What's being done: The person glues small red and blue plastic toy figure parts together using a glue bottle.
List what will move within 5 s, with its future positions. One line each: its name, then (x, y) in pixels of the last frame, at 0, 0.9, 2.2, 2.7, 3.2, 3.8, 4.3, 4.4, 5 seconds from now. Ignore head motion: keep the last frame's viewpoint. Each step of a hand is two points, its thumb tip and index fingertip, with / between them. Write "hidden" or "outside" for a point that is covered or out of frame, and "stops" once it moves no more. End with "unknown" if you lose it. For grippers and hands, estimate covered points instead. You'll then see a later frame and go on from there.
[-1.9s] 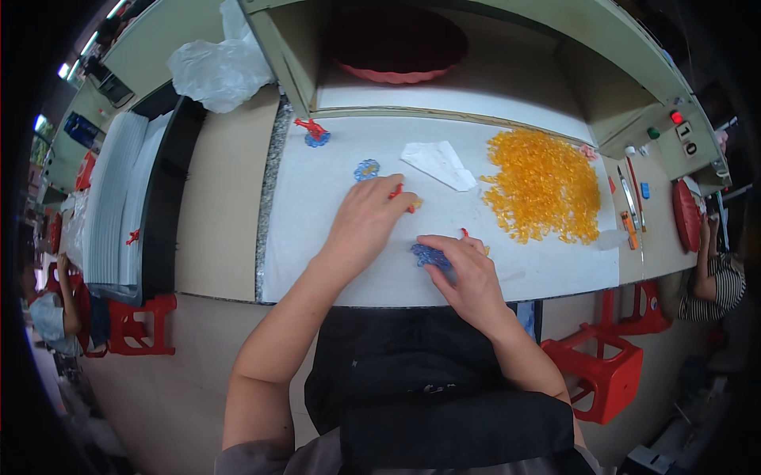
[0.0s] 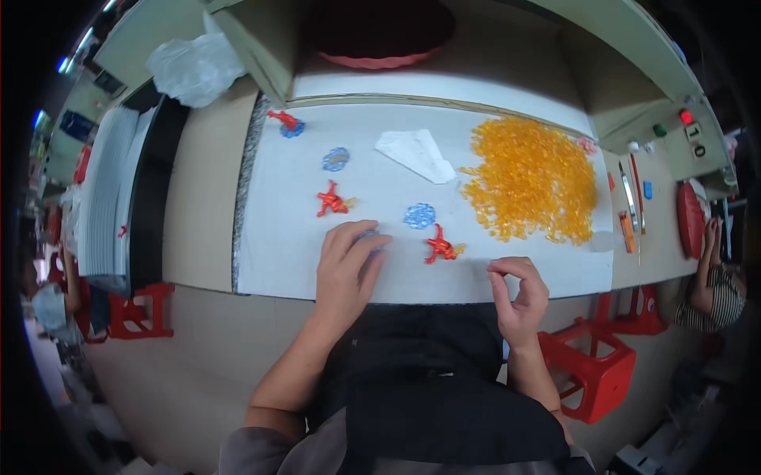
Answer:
red toy figure with yellow tail: (442, 247) (407, 253) (387, 237) (415, 275) (414, 275) (368, 237) (406, 228) (411, 228) (423, 218)
blue plastic toy base: (419, 215) (419, 215) (433, 244) (441, 242) stops
translucent glue bottle with orange nozzle: (602, 241) (602, 241) (602, 241) (602, 241) (602, 241) (602, 241) (600, 240) (600, 240) (507, 276)
left hand: (380, 259)/(385, 244) (401, 267)/(392, 234) (382, 240)/(383, 205) (414, 291)/(415, 265) (412, 289)/(412, 263) (365, 247)/(359, 222) (404, 241)/(405, 216) (409, 241)/(412, 220) (422, 230)/(423, 212)
right hand: (493, 276)/(495, 267) (422, 277)/(426, 258) (444, 261)/(453, 234) (440, 288)/(444, 274) (437, 288)/(440, 278) (610, 275)/(634, 272) (596, 244)/(613, 235) (598, 245)/(613, 237) (500, 289)/(516, 259)

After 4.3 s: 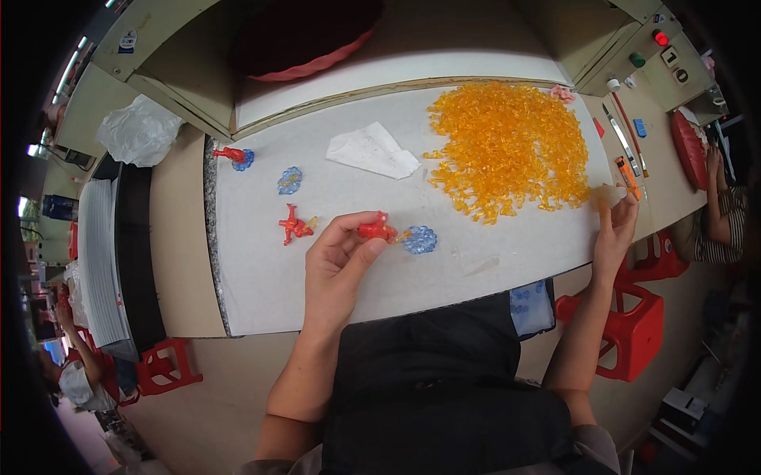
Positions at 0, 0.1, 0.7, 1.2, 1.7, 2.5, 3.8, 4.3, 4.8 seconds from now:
red toy figure with yellow tail: (378, 229) (384, 228) (393, 215) (372, 237) (379, 249) (388, 255) (388, 257) (350, 246) (351, 247)
translucent glue bottle with orange nozzle: (606, 196) (607, 196) (506, 259) (487, 261) (510, 269) (504, 284) (519, 290) (514, 233) (513, 237)
left hand: (382, 243)/(378, 215) (387, 242)/(387, 217) (398, 227)/(397, 206) (362, 246)/(365, 217) (371, 262)/(379, 238) (380, 264)/(384, 239) (373, 267)/(387, 245) (339, 257)/(346, 231) (340, 257)/(347, 231)
right hand: (603, 201)/(620, 187) (606, 202)/(620, 190) (501, 275)/(514, 238) (476, 280)/(478, 236) (495, 292)/(515, 258) (474, 305)/(512, 271) (490, 310)/(533, 277) (504, 247)/(528, 218) (428, 257)/(427, 231)

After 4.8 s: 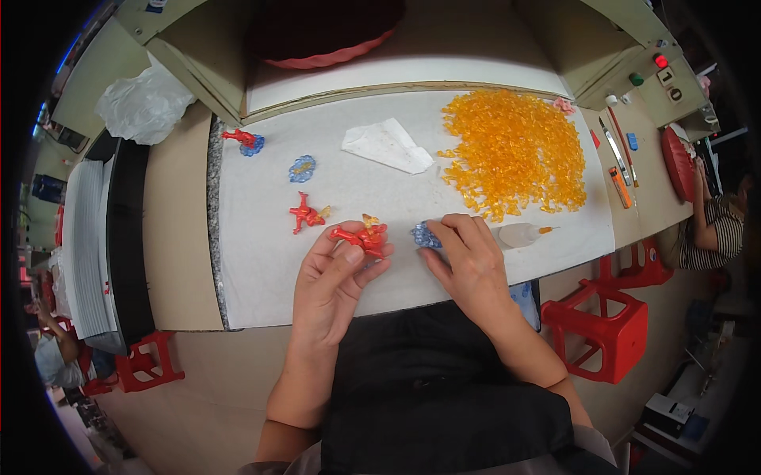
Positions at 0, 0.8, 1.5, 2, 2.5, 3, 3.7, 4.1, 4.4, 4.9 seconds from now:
red toy figure with yellow tail: (363, 239) (384, 258) (386, 253) (384, 232) (398, 245) (409, 247) (417, 261) stops
blue plastic toy base: (427, 235) (438, 250) (445, 249) (442, 247) (447, 264) (440, 283) (447, 293) (443, 293) stops
left hand: (352, 248)/(358, 224) (385, 270)/(383, 242) (386, 267)/(376, 240) (381, 243)/(379, 217) (384, 250)/(389, 224) (392, 255)/(406, 231) (404, 266)/(412, 240) stops
right hand: (433, 252)/(435, 227) (437, 261)/(435, 238) (444, 259)/(444, 234) (449, 254)/(452, 236) (455, 268)/(458, 256) (449, 286)/(451, 275) (457, 290)/(462, 280) (453, 291)/(457, 281) stops

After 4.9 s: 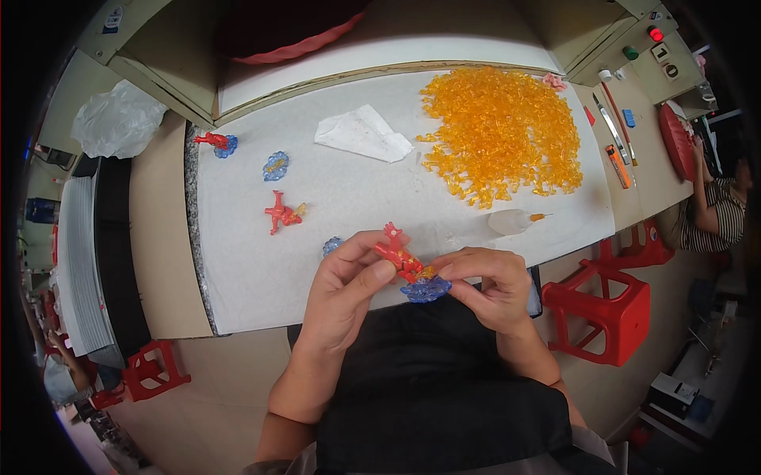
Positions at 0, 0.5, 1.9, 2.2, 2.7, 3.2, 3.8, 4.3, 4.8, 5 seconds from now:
red toy figure with yellow tail: (401, 256) (399, 261) (403, 262) (416, 303) (420, 309) (424, 306) (417, 265) (429, 241) (440, 252) (445, 265)
blue plastic toy base: (426, 289) (427, 291) (434, 282) (448, 306) (446, 308) (439, 315) (432, 298) (443, 275) (451, 287) (454, 298)
left hand: (389, 267)/(396, 236) (389, 274)/(396, 246) (394, 275)/(402, 250) (413, 308)/(422, 290) (415, 314)/(430, 296) (415, 317)/(427, 297) (408, 280)/(422, 246) (428, 251)/(438, 221) (437, 266)/(448, 237) (436, 280)/(451, 248)
right hand: (441, 283)/(442, 274) (440, 285)/(437, 268) (443, 279)/(447, 260) (450, 293)/(459, 288) (451, 300)/(459, 294) (444, 305)/(450, 298) (447, 289)/(449, 282) (455, 274)/(461, 258) (458, 283)/(466, 269) (458, 290)/(467, 283)

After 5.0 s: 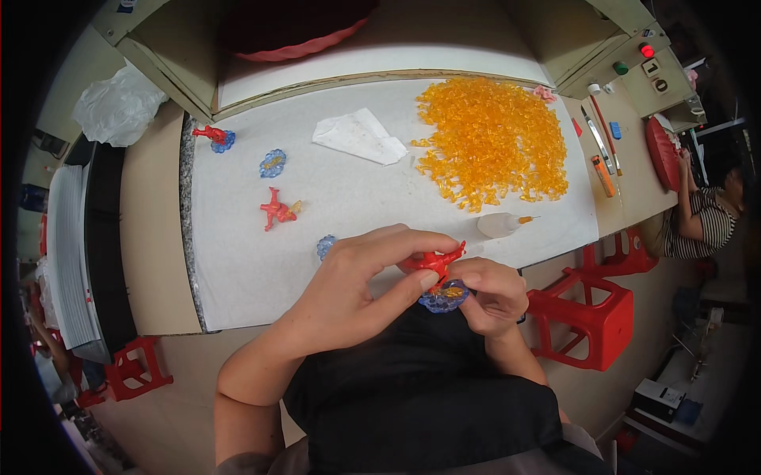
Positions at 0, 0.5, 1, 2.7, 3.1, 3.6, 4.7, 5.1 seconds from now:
red toy figure with yellow tail: (439, 262) (455, 281) (452, 272) (456, 251) (467, 264) (446, 259) (429, 248) (440, 252)
blue plastic toy base: (445, 296) (448, 313) (448, 307) (438, 294) (439, 303) (420, 297) (414, 273) (423, 275)
translucent glue bottle with orange nozzle: (498, 224) (498, 224) (498, 224) (498, 224) (498, 224) (498, 224) (506, 227) (558, 256)
left hand: (430, 277)/(445, 246) (433, 298)/(463, 258) (435, 293)/(464, 243) (433, 306)/(451, 239) (438, 305)/(451, 253) (420, 305)/(436, 252) (409, 276)/(417, 232) (416, 276)/(425, 237)
right hand: (448, 289)/(458, 281) (447, 305)/(459, 301) (445, 300)/(458, 296) (448, 282)/(450, 273) (439, 286)/(443, 279) (436, 289)/(432, 279) (498, 246)/(526, 214) (570, 279)/(566, 245)

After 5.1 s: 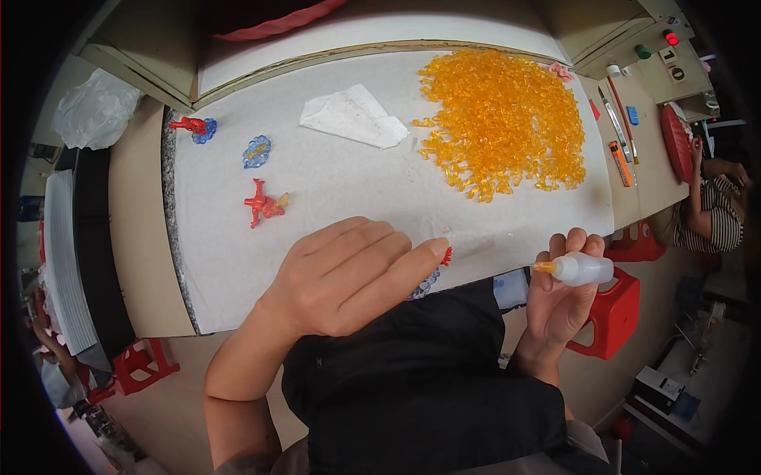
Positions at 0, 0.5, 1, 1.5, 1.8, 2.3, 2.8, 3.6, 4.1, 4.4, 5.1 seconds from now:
red toy figure with yellow tail: (446, 255) (444, 256) (445, 254) (444, 255) (448, 255) (449, 253) (449, 253) (448, 253) (445, 253) (436, 239) (404, 267)
blue plastic toy base: (426, 283) (422, 286) (422, 284) (421, 284) (424, 283) (425, 282) (425, 283) (423, 283) (420, 282) (410, 272) (404, 290)
translucent glue bottle with orange nozzle: (581, 270) (548, 294) (537, 289) (532, 289) (529, 293) (513, 315) (512, 319) (512, 318) (508, 312) (574, 305) (500, 222)
left hand: (419, 281)/(429, 240) (408, 268)/(432, 239) (406, 269)/(433, 238) (405, 265)/(430, 242) (404, 267)/(432, 242) (405, 264)/(433, 241) (403, 264)/(433, 240) (403, 265)/(433, 239) (403, 267)/(432, 240) (409, 269)/(428, 226) (405, 300)/(421, 232)
right hand: (589, 290)/(586, 247) (542, 324)/(558, 271) (518, 323)/(548, 269) (512, 320)/(543, 267) (500, 326)/(542, 273) (471, 342)/(521, 298) (471, 343)/(516, 299) (471, 342)/(517, 297) (472, 343)/(517, 295) (550, 350)/(590, 289) (516, 250)/(555, 227)

